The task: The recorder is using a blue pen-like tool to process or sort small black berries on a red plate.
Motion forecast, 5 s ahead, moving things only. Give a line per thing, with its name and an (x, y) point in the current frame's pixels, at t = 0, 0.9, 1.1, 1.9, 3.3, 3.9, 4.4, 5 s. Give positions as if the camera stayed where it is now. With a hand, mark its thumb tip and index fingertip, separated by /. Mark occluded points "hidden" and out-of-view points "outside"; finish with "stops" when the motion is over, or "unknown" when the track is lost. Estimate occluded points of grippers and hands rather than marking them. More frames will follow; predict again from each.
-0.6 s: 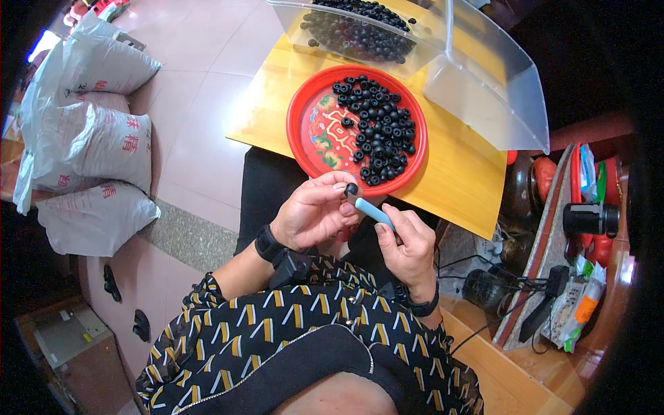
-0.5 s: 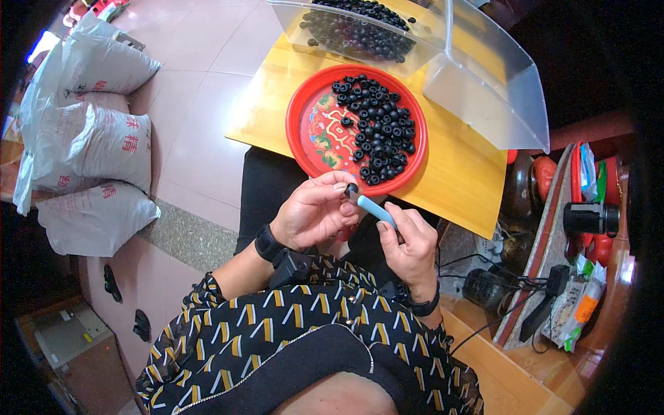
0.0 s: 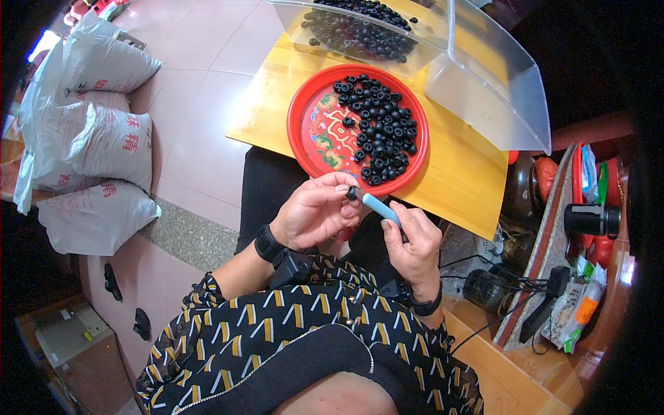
light blue pen-like craft knife: (381, 209) (449, 162) (448, 163) (445, 163) (365, 211) (380, 184) (379, 185) (381, 195)
small black berry-like bead: (349, 122) (349, 122) (347, 124) (348, 179) (335, 195) (350, 201) (358, 209) (356, 191)
left hand: (341, 186)/(356, 182) (354, 88)/(356, 90) (343, 127)/(348, 120) (335, 178)/(347, 166) (325, 192)/(337, 182) (341, 197)/(348, 193) (350, 204)/(356, 199) (344, 191)/(355, 179)
right hand: (386, 224)/(395, 205) (443, 178)/(432, 178) (442, 179)/(431, 177) (438, 180)/(430, 176) (375, 222)/(381, 204) (369, 204)/(372, 191) (363, 209)/(364, 197) (385, 211)/(384, 199)

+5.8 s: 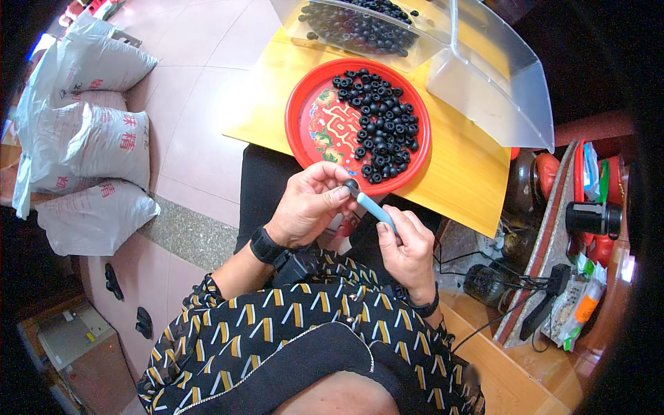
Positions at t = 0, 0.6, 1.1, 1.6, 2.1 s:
light blue pen-like craft knife: (376, 211) (407, 182) (384, 175) (448, 161) (455, 166)
small black berry-like bead: (351, 187) (359, 218) (366, 199) hidden hidden
left hand: (343, 189)/(346, 176) (351, 213)/(358, 202) (365, 201)/(369, 191) (394, 105)/(396, 111) (374, 113)/(372, 112)
right hand: (383, 222)/(387, 207) (409, 199)/(412, 191) (373, 196)/(372, 186) (435, 179)/(425, 175) (444, 178)/(437, 178)

